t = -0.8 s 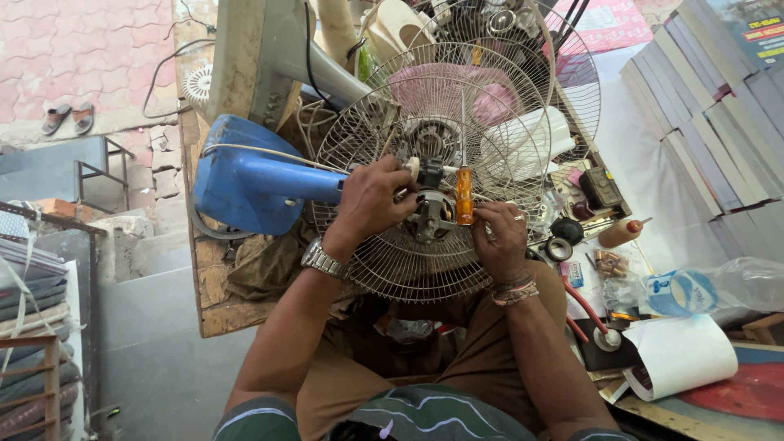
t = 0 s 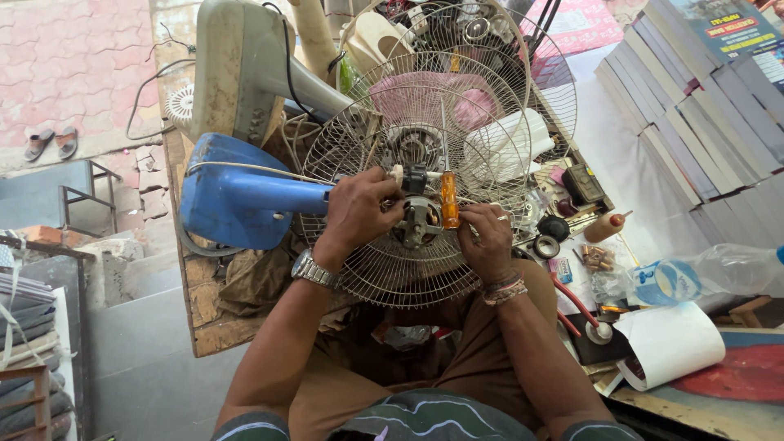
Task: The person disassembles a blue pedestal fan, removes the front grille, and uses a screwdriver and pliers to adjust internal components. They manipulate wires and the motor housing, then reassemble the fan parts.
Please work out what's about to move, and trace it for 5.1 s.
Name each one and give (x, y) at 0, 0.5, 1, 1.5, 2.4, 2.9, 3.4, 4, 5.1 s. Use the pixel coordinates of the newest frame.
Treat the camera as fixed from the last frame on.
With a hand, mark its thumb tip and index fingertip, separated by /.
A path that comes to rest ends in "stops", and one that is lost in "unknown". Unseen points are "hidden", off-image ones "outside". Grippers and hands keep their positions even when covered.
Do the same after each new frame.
small metal screw: hidden hidden hidden hidden hidden hidden hidden (457, 273) (403, 291)
left hand: (404, 202)/(392, 201) (403, 203)/(390, 203) (407, 203)/(392, 199) (404, 204)/(394, 202) (404, 203)/(389, 202) (405, 206)/(396, 199) (405, 208)/(405, 197) (456, 279)/(461, 276) (400, 286)/(399, 278)
right hand: (463, 220)/(462, 215) (462, 220)/(462, 214) (462, 220)/(462, 214) (462, 220)/(463, 215) (464, 221)/(464, 215) (464, 221)/(465, 215) (466, 220)/(466, 214) (469, 284)/(469, 275) (584, 253)/(591, 246)

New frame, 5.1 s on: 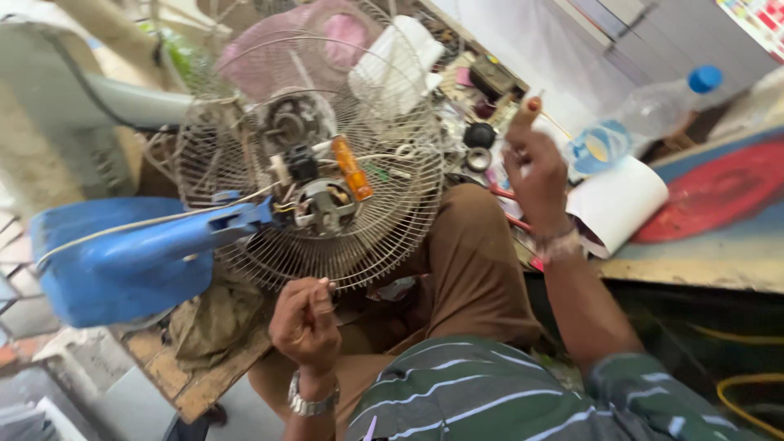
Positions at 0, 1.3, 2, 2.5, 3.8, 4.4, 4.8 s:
orange-handled screwdriver: (344, 153) (344, 153) (344, 153) (335, 134) (338, 184) (334, 197) (313, 205)
left hand: (324, 281)/(319, 274) (182, 338)/(147, 358) (178, 328)/(142, 350) (250, 256)/(195, 253) (332, 170)/(356, 164) (335, 175)/(351, 162) (336, 175)/(347, 163)
right hand: (502, 158)/(506, 148) (375, 186)/(356, 164) (364, 175)/(352, 152) (353, 172)/(335, 160) (405, 202)/(392, 202) (387, 207)/(378, 211) (387, 226)/(364, 205)

